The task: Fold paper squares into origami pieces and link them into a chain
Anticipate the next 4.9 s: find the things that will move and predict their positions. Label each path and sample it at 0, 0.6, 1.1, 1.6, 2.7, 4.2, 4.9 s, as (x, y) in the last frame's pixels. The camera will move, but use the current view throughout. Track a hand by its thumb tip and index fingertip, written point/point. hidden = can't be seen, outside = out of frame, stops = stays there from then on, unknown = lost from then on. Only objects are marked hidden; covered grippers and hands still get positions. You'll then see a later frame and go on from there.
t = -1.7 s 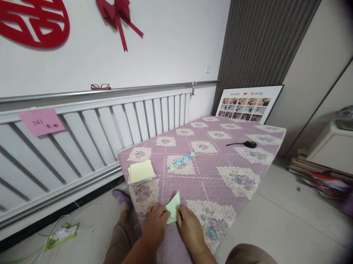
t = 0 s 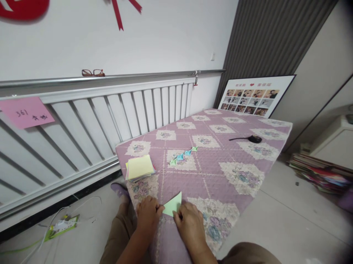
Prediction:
light green folded paper: (173, 205) (175, 205) (172, 209) (172, 210) (167, 232) (165, 258) (172, 243)
left hand: (160, 205)/(158, 209) (167, 215)/(171, 213) (162, 224)/(169, 213) (161, 224)/(168, 214) (166, 241)/(169, 236) (159, 247)/(166, 243) (161, 237)/(167, 234)
right hand: (178, 212)/(179, 216) (181, 211)/(181, 201) (180, 211)/(184, 193) (177, 212)/(183, 193) (177, 242)/(187, 216) (170, 252)/(168, 257) (180, 241)/(177, 236)

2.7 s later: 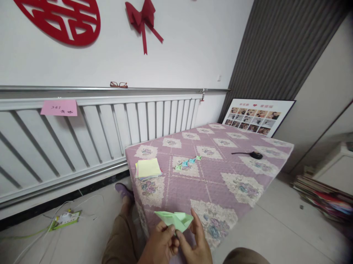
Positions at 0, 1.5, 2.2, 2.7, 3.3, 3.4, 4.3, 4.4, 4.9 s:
light green folded paper: (175, 220) (173, 237) (177, 233) (177, 234) (177, 235) (177, 235) (178, 235) (179, 235) (176, 232)
left hand: (175, 224)/(176, 225) (170, 227)/(175, 227) (168, 226)/(173, 225) (167, 230)/(171, 227) (170, 228)/(177, 221) (173, 229)/(178, 223) (175, 248)/(180, 238) (177, 251)/(180, 239) outside/(182, 244)
right hand: (183, 229)/(192, 210) (178, 234)/(176, 238) (184, 232)/(181, 228) (186, 234)/(181, 226) (185, 239)/(179, 222) (186, 239)/(179, 222) (190, 243)/(183, 239) (190, 244)/(183, 241) (184, 239)/(176, 229)

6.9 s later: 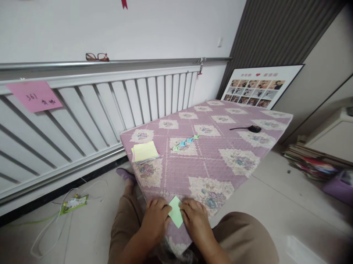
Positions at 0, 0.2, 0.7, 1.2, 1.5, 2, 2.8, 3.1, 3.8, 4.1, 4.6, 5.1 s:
left hand: (169, 216)/(173, 212) (171, 217)/(173, 212) (172, 219)/(175, 212) (172, 217)/(175, 213) (173, 219)/(175, 212) (171, 209)/(172, 213) (169, 204)/(166, 206) (174, 208)/(177, 207) (169, 219)/(177, 210) (170, 214)/(176, 211) (169, 206)/(174, 199) (170, 206)/(175, 206)
right hand: (184, 210)/(179, 207) (185, 213)/(178, 207) (182, 225)/(179, 210) (186, 222)/(179, 211) (184, 219)/(179, 212) (183, 211)/(181, 213) (182, 203)/(186, 208) (184, 202)/(185, 205) (183, 214)/(175, 210) (182, 216)/(176, 212) (177, 205)/(177, 207) (179, 199)/(178, 202)

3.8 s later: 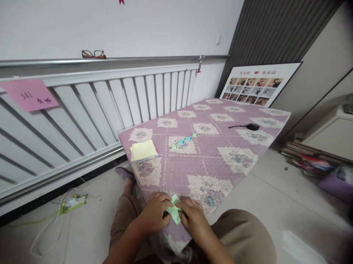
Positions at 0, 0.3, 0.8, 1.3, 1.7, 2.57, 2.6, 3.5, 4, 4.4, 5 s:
left hand: (168, 217)/(176, 208) (169, 212)/(175, 209) (168, 204)/(173, 197) (169, 204)/(174, 204) (174, 222)/(177, 205) (172, 207)/(176, 207) (172, 207)/(176, 207) (171, 204)/(170, 209) (171, 209)/(172, 208) (171, 221)/(178, 212) (169, 229)/(179, 219)
right hand: (182, 212)/(175, 208) (181, 214)/(175, 209) (176, 203)/(176, 205) (178, 197)/(177, 200) (179, 211)/(177, 207) (180, 212)/(177, 208) (180, 213)/(177, 207) (182, 206)/(180, 208) (182, 208)/(182, 211) (186, 219)/(178, 210) (183, 209)/(181, 207)

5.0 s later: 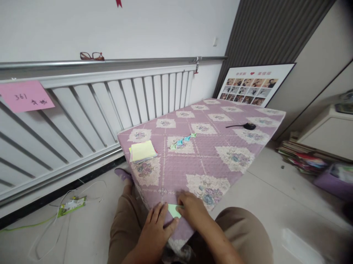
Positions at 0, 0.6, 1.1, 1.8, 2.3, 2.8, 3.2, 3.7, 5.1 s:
light green folded paper: (174, 210) (174, 210) (170, 202) (172, 214) (174, 217) (171, 215) (174, 214) (178, 227) (178, 214)
left hand: (168, 228)/(178, 218) (167, 230)/(175, 221) (172, 209)/(173, 211) (167, 216)/(168, 218) (167, 216)/(168, 222) (167, 208)/(172, 216) (170, 212)/(172, 218) (174, 225)/(177, 216) (177, 217)/(179, 220)
right hand: (181, 208)/(180, 206) (180, 207)/(179, 208) (174, 203)/(179, 212) (176, 211)/(177, 219) (175, 210)/(180, 216) (179, 226)/(167, 223) (178, 220)/(174, 224) (179, 227)/(181, 230) (177, 232)/(175, 219)

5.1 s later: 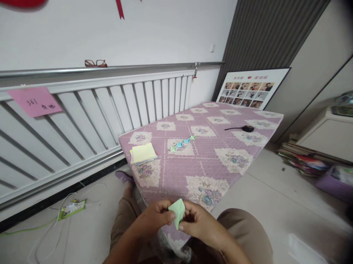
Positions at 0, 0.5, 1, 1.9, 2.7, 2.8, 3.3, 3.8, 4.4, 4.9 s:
light green folded paper: (178, 212) (179, 217) (178, 218) (174, 212) (173, 204) (173, 205) (177, 210) (179, 209) (178, 208) (178, 206)
left hand: (177, 214)/(178, 218) (176, 215)/(174, 220) (176, 217)/(173, 220) (178, 223)/(179, 221) (178, 212)/(178, 210) (177, 214)/(177, 213) (178, 216)/(178, 218) (172, 212)/(173, 208) (173, 201)/(174, 199) (177, 216)/(180, 210)
right hand: (177, 228)/(174, 217) (179, 226)/(173, 225) (181, 234)/(172, 228) (175, 216)/(175, 218) (175, 208)/(182, 213) (175, 207)/(181, 208) (178, 200)/(181, 208) (180, 197)/(183, 205) (180, 196)/(179, 198) (179, 196)/(180, 200)

